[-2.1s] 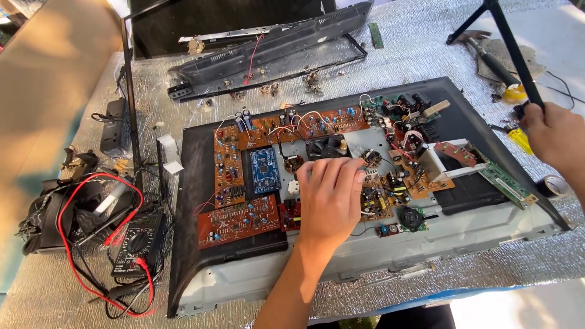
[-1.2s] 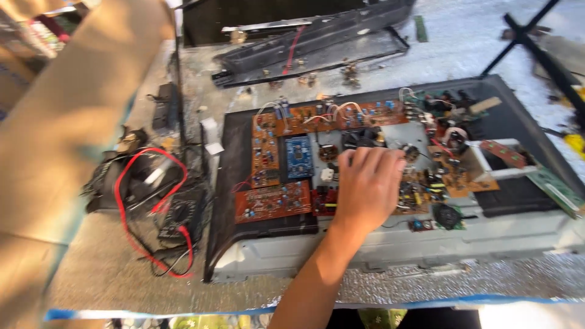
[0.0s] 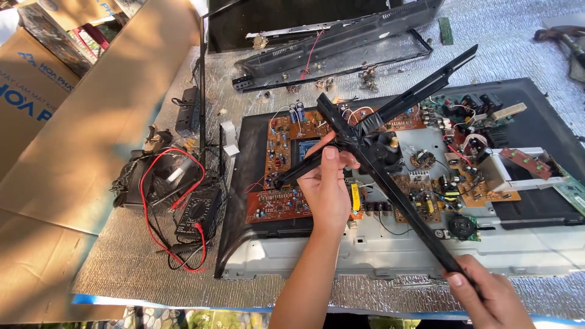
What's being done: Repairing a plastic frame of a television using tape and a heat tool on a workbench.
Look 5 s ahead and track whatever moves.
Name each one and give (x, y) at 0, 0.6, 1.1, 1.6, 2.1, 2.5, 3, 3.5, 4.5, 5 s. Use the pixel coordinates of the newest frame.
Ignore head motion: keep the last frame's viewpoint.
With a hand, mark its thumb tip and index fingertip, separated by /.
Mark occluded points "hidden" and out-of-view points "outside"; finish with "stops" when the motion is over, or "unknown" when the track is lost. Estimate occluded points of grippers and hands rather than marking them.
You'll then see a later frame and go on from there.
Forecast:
cross-shaped black plastic frame piece: (366, 157) (351, 171) (415, 129) (529, 54) (546, 106) (576, 127) (525, 79) (347, 53) outside outside
left hand: (330, 151)/(333, 135) (365, 152)/(390, 161) (361, 185)/(442, 166) (456, 233)/(484, 221) (451, 236)/(483, 243) (455, 232)/(484, 243) (470, 229)/(489, 233) (408, 158)/(406, 138) (392, 36)/(391, 33) (384, 44)/(383, 41)
right hand: (453, 277)/(444, 278) (412, 300)/(403, 306) unknown

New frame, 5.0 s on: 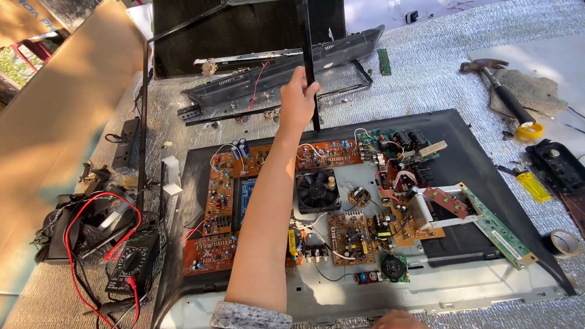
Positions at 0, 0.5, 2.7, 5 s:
cross-shaped black plastic frame piece: (306, 41) (310, 47) (293, 31) (282, 14)
left hand: (315, 82)/(314, 80) (316, 82)/(316, 75) (311, 70)/(308, 76) (315, 52)/(303, 68)

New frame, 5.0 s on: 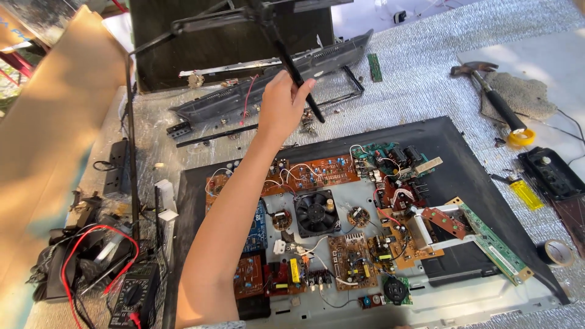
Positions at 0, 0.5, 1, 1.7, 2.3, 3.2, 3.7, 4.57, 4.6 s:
cross-shaped black plastic frame piece: (277, 44) (365, 143) (418, 273) outside outside outside outside outside outside
left hand: (313, 82)/(301, 96) (396, 278)/(374, 302) outside outside outside outside outside outside outside

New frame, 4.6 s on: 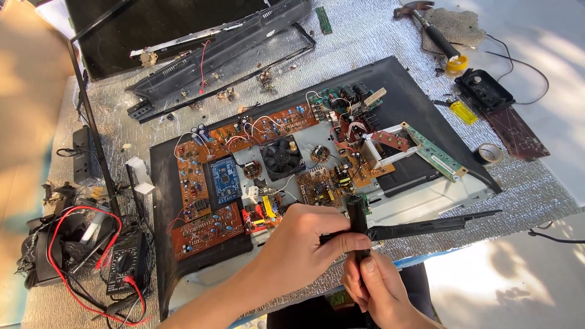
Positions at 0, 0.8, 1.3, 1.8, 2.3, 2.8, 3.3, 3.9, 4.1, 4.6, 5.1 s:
cross-shaped black plastic frame piece: (360, 239) (353, 240) (343, 243) (295, 264) (272, 266) (300, 265) (309, 259) (317, 256) (321, 251) (320, 229) (342, 211)
left hand: (367, 239)/(335, 252) (347, 234)/(348, 239) (326, 239)/(337, 222) (288, 265)/(287, 242) (273, 258)/(267, 268) (304, 257)/(267, 278) (320, 263)/(278, 278) (327, 260)/(283, 272) (331, 256)/(286, 268) (328, 225)/(290, 240) (295, 183)/(320, 212)
right hand: (364, 258)/(352, 284) (359, 257)/(346, 284) (353, 261)/(329, 278) (338, 315)/(342, 328) (326, 317)/(323, 324) (357, 289)/(339, 273) (412, 209)/(388, 218) (413, 220)/(389, 222) (414, 206)/(390, 217) (401, 173)/(383, 185) (358, 240)/(346, 245)

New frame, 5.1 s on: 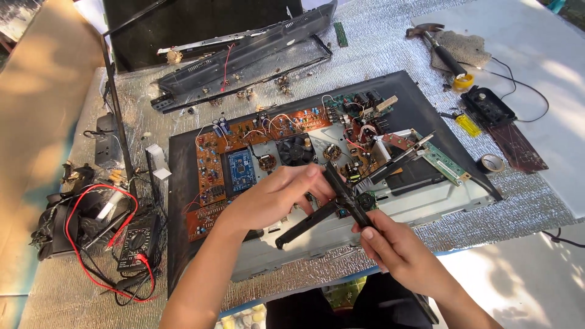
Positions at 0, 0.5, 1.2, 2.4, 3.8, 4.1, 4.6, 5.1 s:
cross-shaped black plastic frame piece: (352, 204) (427, 195) (449, 222) (447, 181) (553, 169) (524, 180) (445, 191) (416, 204)
small black plastic fragment: hidden hidden hidden hidden (394, 138) (317, 104) (294, 56) (294, 56)
left hand: (316, 167)/(333, 201) (333, 194)/(357, 186) (347, 198)/(349, 198) (358, 176)/(351, 180) (389, 141)/(394, 142) (321, 107)/(325, 110) (396, 195)/(401, 186) (361, 197)/(365, 203)
right hand: (366, 230)/(354, 236) (416, 220)/(412, 193) (467, 222)/(425, 191) (418, 167)/(411, 180) (523, 141)/(512, 160) (510, 162)/(489, 161) (478, 172)/(421, 179) (416, 213)/(390, 224)

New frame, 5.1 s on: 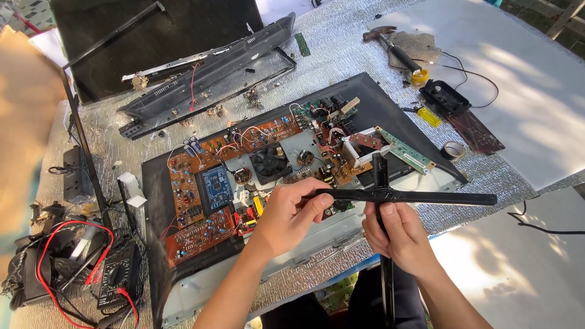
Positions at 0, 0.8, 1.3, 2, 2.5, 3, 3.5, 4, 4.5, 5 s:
cross-shaped black plastic frame piece: (382, 196) (367, 199) (385, 196) (385, 196) (385, 194) (387, 181) (395, 172) (397, 161) (407, 180) (419, 227)
left hand: (330, 197)/(336, 202) (353, 203)/(353, 192) (319, 215)/(313, 194) (321, 203)/(318, 207) (320, 208)/(312, 222) (326, 187)/(322, 205) (337, 180)/(330, 197) (341, 170)/(335, 187) (341, 178)/(341, 180) (353, 229)/(348, 220)
right hand: (383, 205)/(362, 219) (370, 209)/(352, 217) (382, 201)/(382, 236) (383, 202)/(379, 232) (384, 200)/(382, 229) (388, 187)/(370, 199) (393, 176)/(377, 191) (398, 167)/(379, 178) (407, 184)/(385, 198) (403, 229)/(381, 206)

